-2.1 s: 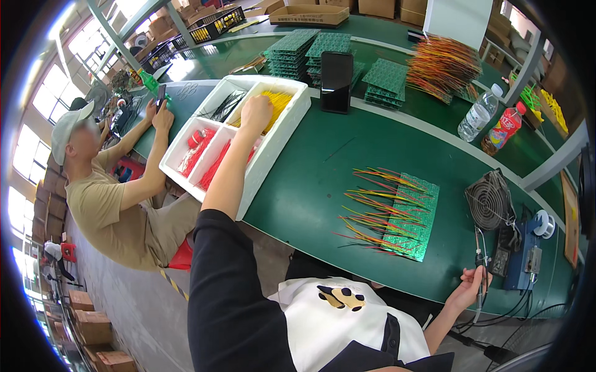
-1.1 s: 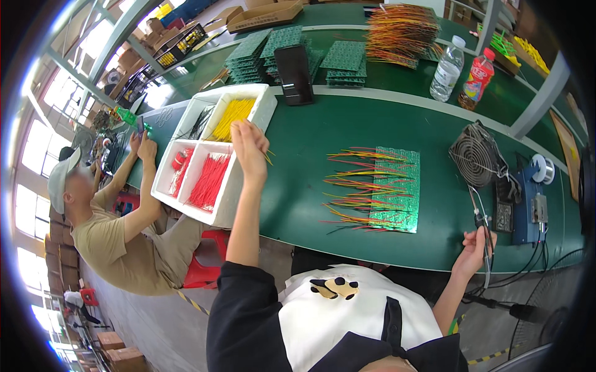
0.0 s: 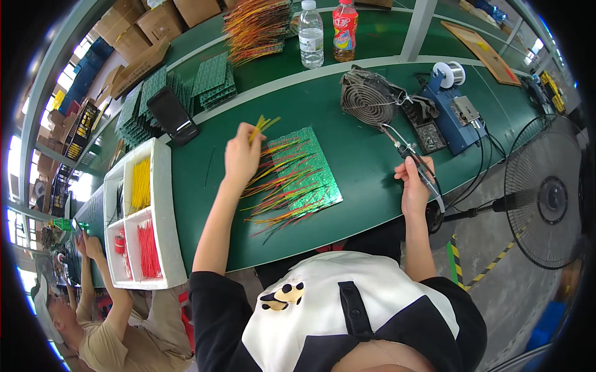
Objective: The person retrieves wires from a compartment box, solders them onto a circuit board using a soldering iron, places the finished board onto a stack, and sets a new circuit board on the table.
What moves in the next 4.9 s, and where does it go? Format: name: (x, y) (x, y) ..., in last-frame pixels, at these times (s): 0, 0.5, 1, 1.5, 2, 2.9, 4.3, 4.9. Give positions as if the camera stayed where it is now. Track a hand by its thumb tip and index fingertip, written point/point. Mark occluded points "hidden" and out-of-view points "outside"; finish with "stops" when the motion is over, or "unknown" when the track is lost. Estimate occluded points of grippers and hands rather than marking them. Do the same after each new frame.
soldering iron: (412, 158) (409, 157) (411, 157) (405, 162) (392, 169) (404, 157) (369, 172) (367, 172)
green circuit board with wires: (304, 171) (315, 195) (316, 197) (313, 187) stops
small bunch of yellow wires: (260, 127) (288, 153) (304, 174) (300, 158) (304, 165) (300, 157) stops
left hand: (258, 134)/(255, 133) (282, 158)/(281, 154) (300, 179)/(299, 176) (294, 163)/(293, 161) (297, 172)/(296, 168) (294, 164)/(293, 160) (294, 165)/(297, 158) (293, 169)/(297, 158)
right hand: (410, 158)/(412, 160) (408, 158)/(410, 160) (409, 159)/(412, 161) (400, 164)/(407, 162) (386, 171)/(392, 167) (400, 158)/(404, 159) (367, 175)/(374, 174) (363, 176)/(370, 174)

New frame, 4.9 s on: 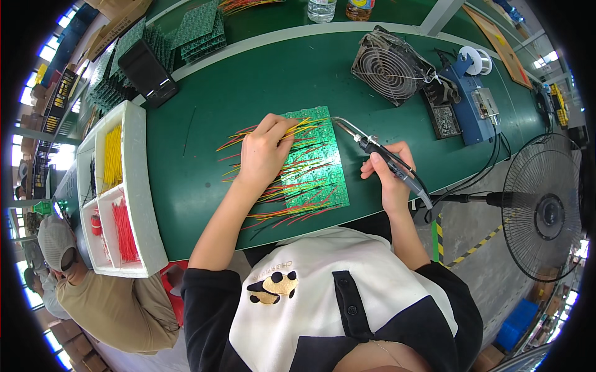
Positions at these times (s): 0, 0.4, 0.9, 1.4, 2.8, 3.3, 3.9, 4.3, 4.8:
soldering iron: (377, 151) (415, 145) (421, 146) (422, 145) hidden (382, 157) (425, 146) (420, 143) (421, 141)
green circuit board with wires: (314, 160) (314, 160) (314, 160) (310, 149) (309, 149) (309, 149) (309, 149) (301, 135) (303, 134)
small bunch of yellow wires: (301, 126) (299, 123) (324, 160) (313, 134) (317, 139) (319, 141) (307, 150) (319, 162) (314, 134)
left hand: (290, 136)/(295, 124) (289, 130)/(293, 123) (314, 163)/(314, 153) (303, 142)/(302, 136) (300, 144)/(311, 132) (302, 143)/(311, 131) (297, 156)/(298, 143) (315, 171)/(306, 160) (304, 143)/(298, 137)
right hand: (372, 155)/(379, 152) (416, 149)/(418, 151) (419, 148)/(421, 152) (423, 148)/(422, 151) unknown

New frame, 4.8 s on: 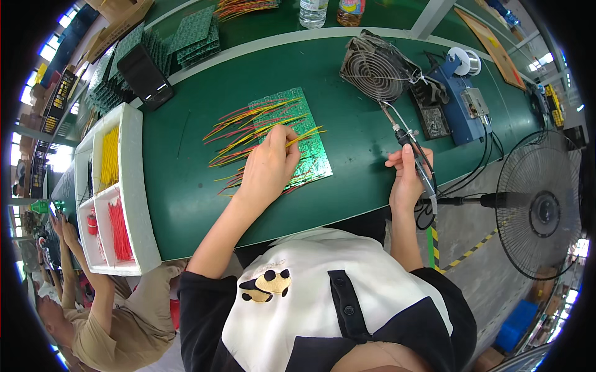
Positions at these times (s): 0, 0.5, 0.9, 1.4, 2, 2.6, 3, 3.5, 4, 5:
soldering iron: (409, 141) (380, 154) (375, 156) (365, 163) (377, 158) (406, 153) (406, 152) (410, 151) (383, 164) (370, 168)
small bunch of yellow wires: (304, 136) (299, 141) (300, 149) (301, 151) (301, 150) (316, 177) (310, 161) (307, 146) (311, 146) (312, 156)
left hand: (294, 145)/(288, 139) (289, 151)/(287, 148) (289, 154)/(290, 149) (289, 155)/(292, 147) (289, 153)/(291, 148) (299, 170)/(301, 163) (302, 164)/(298, 162) (298, 156)/(295, 149) (300, 152)/(298, 150) (299, 152)/(305, 142)
right hand: (407, 146)/(409, 149) (379, 158)/(384, 159) (375, 160)/(381, 162) (362, 167)/(371, 163) (376, 163)/(382, 163) (405, 155)/(409, 158) (401, 153)/(407, 154) (404, 154)/(410, 153) (380, 168)/(387, 165) (365, 175)/(374, 170)

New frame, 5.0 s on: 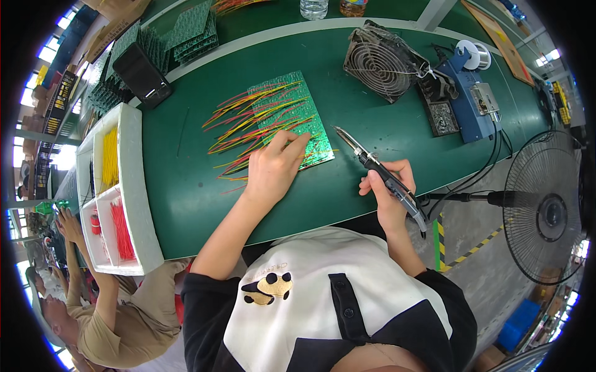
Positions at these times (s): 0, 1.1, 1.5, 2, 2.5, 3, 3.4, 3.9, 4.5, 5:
soldering iron: (374, 166) (382, 163) (384, 163) (415, 150) (414, 146) (411, 150) (411, 148) (394, 156) (374, 165) (372, 166)
green circuit board with wires: (292, 121) (292, 121) (292, 121) (292, 121) (291, 110) (288, 105) stops
small bunch of yellow wires: (314, 153) (314, 155) (315, 155) (331, 185) (320, 154) (306, 141) (312, 137) stops
left hand: (300, 149)/(306, 138) (302, 148)/(308, 137) (300, 147)/(307, 137) (319, 178)/(316, 168) (309, 165)/(304, 158) (299, 149)/(296, 143) (308, 146)/(304, 142) stops

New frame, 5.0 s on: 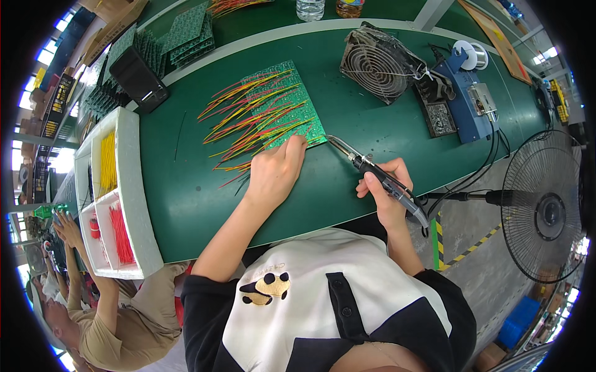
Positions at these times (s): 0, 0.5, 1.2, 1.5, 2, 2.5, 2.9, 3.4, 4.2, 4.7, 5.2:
soldering iron: (369, 167) (409, 148) (423, 140) (423, 135) (421, 132) (420, 132) (421, 133) (418, 139) (417, 142) (419, 143) (410, 132)
green circuit board with wires: (285, 107) (285, 107) (285, 107) (285, 107) (285, 107) (285, 107) (285, 107) (285, 107) (285, 107) (299, 162) (303, 165)
small bunch of red wires: hidden hidden (127, 209) (108, 209) (93, 222) (92, 225) (94, 219) (111, 217) (265, 57) (292, 117) (284, 127)
left hand: (304, 147)/(300, 146) (301, 149)/(293, 146) (128, 214)/(125, 218) (111, 213)/(115, 211) (94, 224)/(95, 220) (92, 226)/(95, 224) (98, 220)/(99, 221) (116, 219)/(114, 222) (258, 71)/(249, 70) (277, 125)/(274, 119) (278, 129)/(281, 123)
right hand: (367, 174)/(376, 171) (409, 155)/(412, 156) (423, 141)/(422, 145) (425, 141)/(423, 144) (423, 140)/(422, 145) (423, 139)/(422, 144) (423, 140)/(422, 144) (418, 143)/(420, 144) (414, 144)/(416, 148) (415, 146)/(418, 149) (407, 134)/(411, 136)

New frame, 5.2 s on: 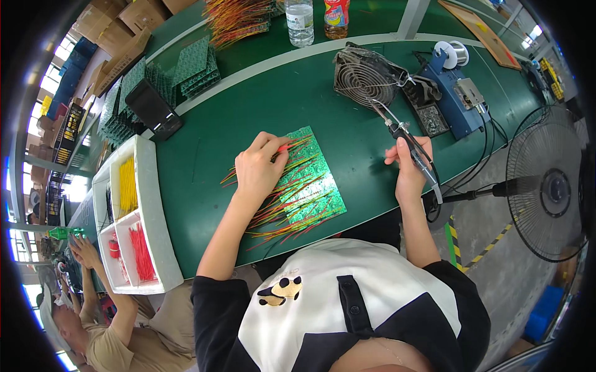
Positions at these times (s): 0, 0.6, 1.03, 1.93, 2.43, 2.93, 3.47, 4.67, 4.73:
soldering iron: (403, 137) (378, 140) (364, 150) (366, 151) (406, 146) (406, 145) (395, 158) stops
small bunch of red wires: (290, 146) (289, 143) (290, 144) (289, 143) (288, 143) (293, 155) (299, 159) (306, 164) (307, 164)
right hand: (400, 139)/(404, 141) (376, 145)/(382, 146) (362, 154)/(369, 153) (365, 155)/(371, 156) (406, 147)/(407, 151) (404, 147)/(408, 150) (393, 162)/(397, 162) stops

